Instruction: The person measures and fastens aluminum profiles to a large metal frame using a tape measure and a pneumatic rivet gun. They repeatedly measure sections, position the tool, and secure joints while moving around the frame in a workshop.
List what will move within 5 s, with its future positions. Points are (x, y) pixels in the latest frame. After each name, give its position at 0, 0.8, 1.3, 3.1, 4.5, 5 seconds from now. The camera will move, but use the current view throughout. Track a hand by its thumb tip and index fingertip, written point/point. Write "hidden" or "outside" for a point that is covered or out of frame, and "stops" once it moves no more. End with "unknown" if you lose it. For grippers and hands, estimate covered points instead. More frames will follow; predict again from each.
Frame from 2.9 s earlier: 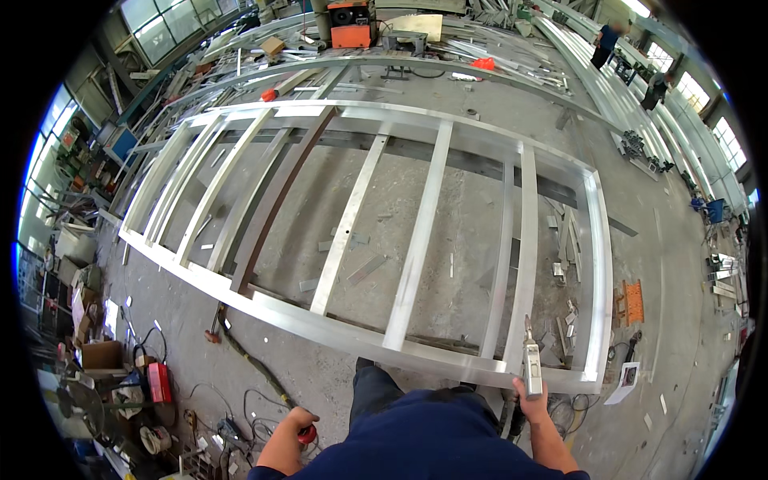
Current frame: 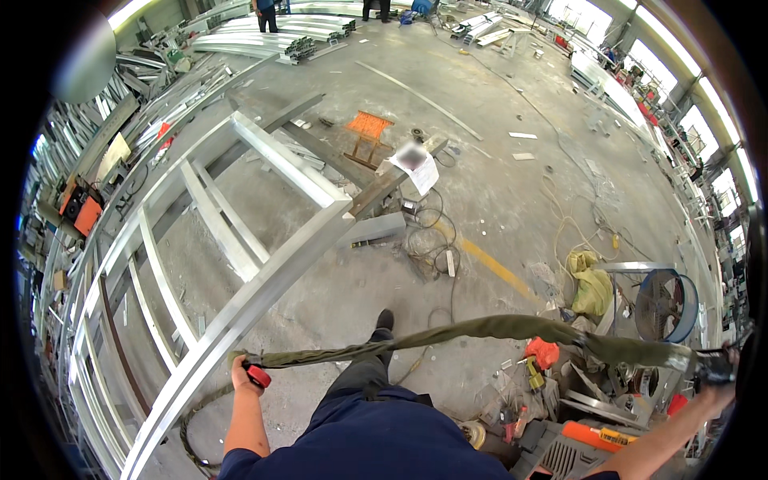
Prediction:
silver gun tool: hidden (615, 122) (569, 67) (343, 9) (238, 32) (201, 55)
red tape measure: (258, 376) (134, 147) (232, 81) (337, 62) (322, 71) (315, 66)
olive green sleeved hose: (480, 328) (428, 178) (453, 127) (337, 65) (284, 82) (271, 83)
left hand: (244, 354)/(247, 359) (125, 110)/(127, 120) (224, 53)/(223, 60) (323, 55)/(324, 59) (312, 72)/(314, 76) (308, 69)/(309, 72)

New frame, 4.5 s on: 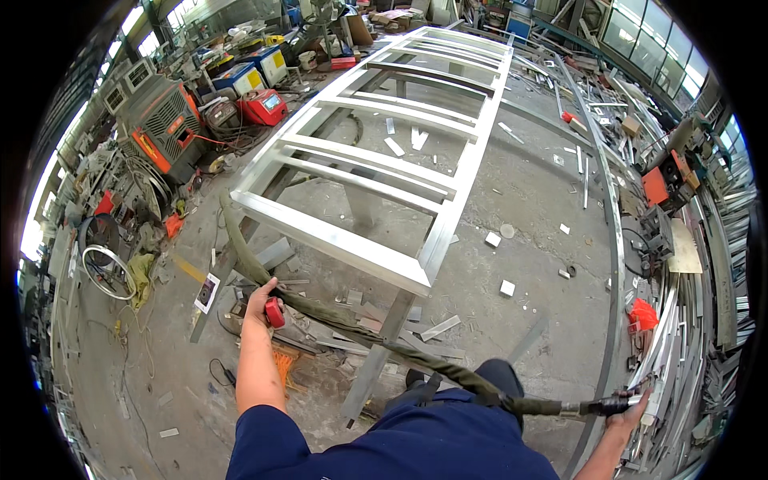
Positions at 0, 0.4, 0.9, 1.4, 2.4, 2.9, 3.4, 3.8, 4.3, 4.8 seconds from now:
silver gun tool: (646, 401) (642, 273) (607, 205) (619, 169) (596, 129) (599, 110) (600, 110) (617, 120) hidden hidden
red tape measure: (274, 312) (278, 303) (306, 190) (345, 135) outside hidden hidden hidden (581, 29) (594, 71)
olive green sleeved hose: (402, 354) (422, 321) (464, 266) (490, 189) (508, 44) (500, 60) (565, 52) (600, 67) (590, 53) (560, 49)
left hand: (274, 277)/(280, 288) (276, 268)/(281, 277) (300, 161)/(302, 171) (335, 113)/(337, 121) outside unknown
right hand: (653, 385)/(639, 390) (638, 264)/(627, 275) (602, 202)/(594, 213) (617, 169)/(610, 175) (599, 133)/(592, 131) (602, 113)/(596, 111) (603, 113)/(598, 112) (620, 124)/(616, 122) (629, 116)/(625, 116) (625, 100)/(622, 102)

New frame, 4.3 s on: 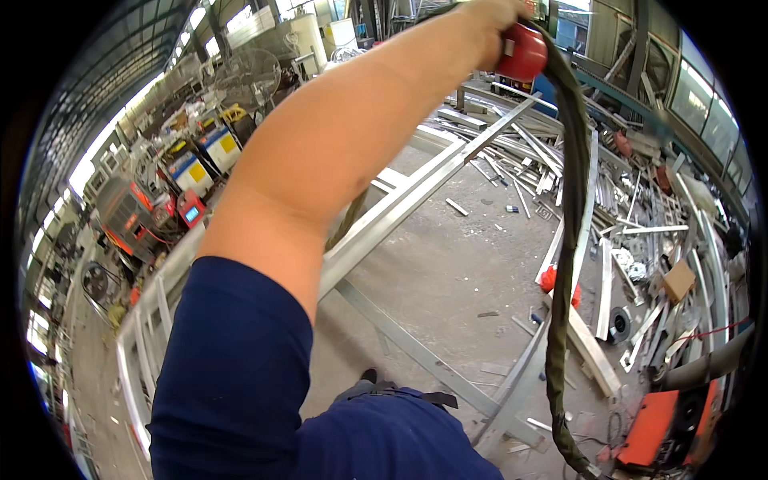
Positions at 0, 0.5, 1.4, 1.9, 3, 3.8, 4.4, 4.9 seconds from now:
silver gun tool: hidden hidden (379, 255) (285, 222) (298, 236) stops
red tape measure: (521, 52) (573, 270) outside (261, 435) hidden (256, 462) (255, 464) hidden
olive green sleeved hose: (574, 192) (440, 173) (264, 249) (256, 243) (266, 244) stops
left hand: (531, 15)/(540, 26) (583, 273)/(581, 261) (311, 466)/(309, 475) (254, 412)/(259, 420) (271, 407)/(279, 418) (247, 445)/(252, 454) (247, 442)/(253, 452) (263, 436)/(269, 440)
right hand: (596, 449)/(585, 441) (617, 420)/(606, 416) (397, 290)/(402, 270) (299, 242)/(307, 230) (308, 253)/(315, 237) (349, 293)/(363, 291) (342, 314)/(350, 315) (321, 308)/(327, 310)

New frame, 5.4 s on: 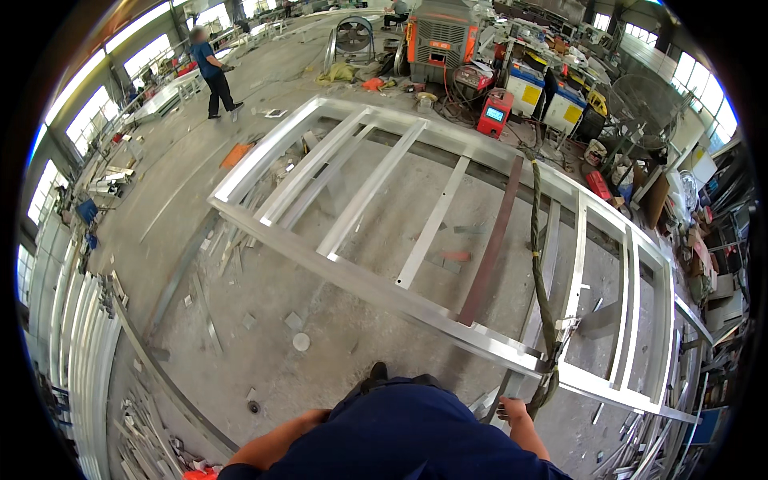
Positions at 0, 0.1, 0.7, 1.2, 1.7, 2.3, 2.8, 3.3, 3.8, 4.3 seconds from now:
left hand: (339, 416)/(343, 415) (338, 417)/(342, 416) (317, 409)/(314, 407) (320, 390)/(318, 390) (330, 400)/(329, 397) (321, 405)/(322, 405) (325, 401)/(322, 404) stops

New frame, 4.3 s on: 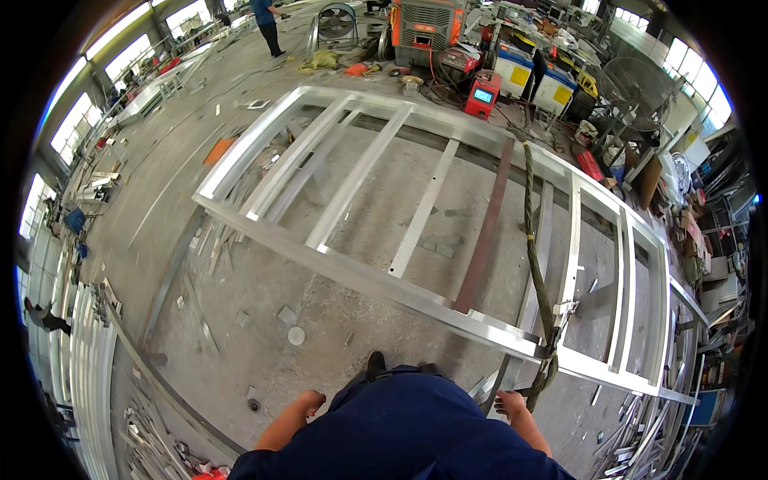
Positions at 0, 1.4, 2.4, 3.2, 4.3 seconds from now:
left hand: (325, 403)/(321, 405) (286, 370)/(288, 375) (231, 267)/(231, 270) (226, 277)/(223, 281) (237, 279)/(236, 278)
right hand: (498, 391)/(496, 396) (435, 340)/(438, 349) (373, 301)/(378, 308) (381, 314)/(382, 321) (372, 303)/(375, 310)

